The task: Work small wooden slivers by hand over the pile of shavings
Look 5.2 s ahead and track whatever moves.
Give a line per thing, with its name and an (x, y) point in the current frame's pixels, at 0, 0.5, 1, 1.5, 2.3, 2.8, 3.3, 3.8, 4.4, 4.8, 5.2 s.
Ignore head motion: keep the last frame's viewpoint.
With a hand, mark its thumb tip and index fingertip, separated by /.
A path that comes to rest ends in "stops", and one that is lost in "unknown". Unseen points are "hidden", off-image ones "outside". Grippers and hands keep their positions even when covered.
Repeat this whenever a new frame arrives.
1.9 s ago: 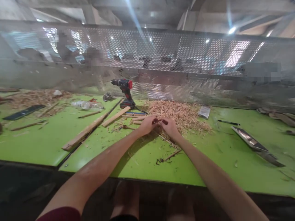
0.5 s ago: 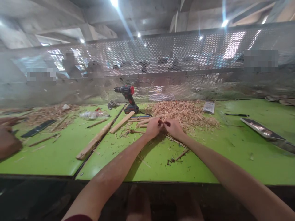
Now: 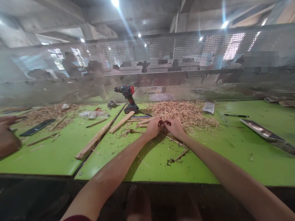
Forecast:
small wooden sliver: (163, 123) (162, 123) (162, 123) (163, 123) (164, 123) (163, 123) (164, 122) (163, 121) (155, 118) (159, 118) (159, 119)
left hand: (161, 125)/(162, 126) (160, 125)/(162, 125) (160, 125)/(161, 125) (162, 124)/(161, 126) (161, 124)/(162, 125) (162, 125)/(162, 126) (162, 124)/(162, 126) (162, 122)/(163, 124) (153, 117)/(154, 118) (157, 118)/(158, 121) (156, 121)/(159, 120)
right hand: (165, 124)/(162, 125) (164, 125)/(162, 127) (164, 125)/(162, 127) (166, 124)/(163, 125) (166, 124)/(163, 126) (166, 124)/(163, 127) (166, 124)/(164, 126) (166, 122)/(164, 125) (173, 116)/(171, 119) (174, 117)/(172, 119) (174, 120)/(170, 121)

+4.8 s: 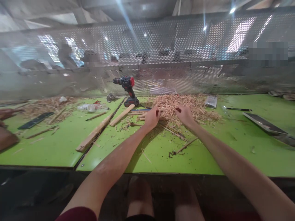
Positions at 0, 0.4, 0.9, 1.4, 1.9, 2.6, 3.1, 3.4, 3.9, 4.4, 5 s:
left hand: (158, 112)/(159, 114) (157, 115)/(160, 113) (160, 116)/(162, 116) (162, 114)/(165, 114) (159, 113)/(161, 115) (161, 114)/(162, 115) (160, 113)/(161, 115) (159, 113)/(160, 115) (165, 116)/(164, 118) stops
right hand: (176, 110)/(174, 112) (175, 114)/(171, 115) (173, 115)/(171, 117) (170, 113)/(168, 115) (169, 111)/(169, 114) (169, 110)/(166, 111) (166, 110)/(164, 111) (164, 110)/(168, 117) (164, 109)/(166, 112) (164, 113)/(165, 115) (166, 115)/(164, 118)

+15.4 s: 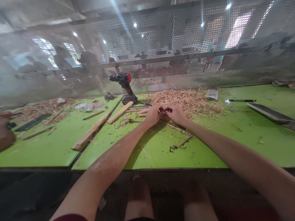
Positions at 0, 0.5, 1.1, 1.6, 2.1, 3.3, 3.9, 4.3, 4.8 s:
right hand: (167, 111)/(163, 114) (167, 111)/(163, 113) (166, 111)/(163, 113) (167, 111)/(162, 114) (166, 112)/(162, 114) (171, 107)/(171, 110) (165, 108)/(166, 111) (165, 109)/(162, 112) (165, 110)/(163, 113)

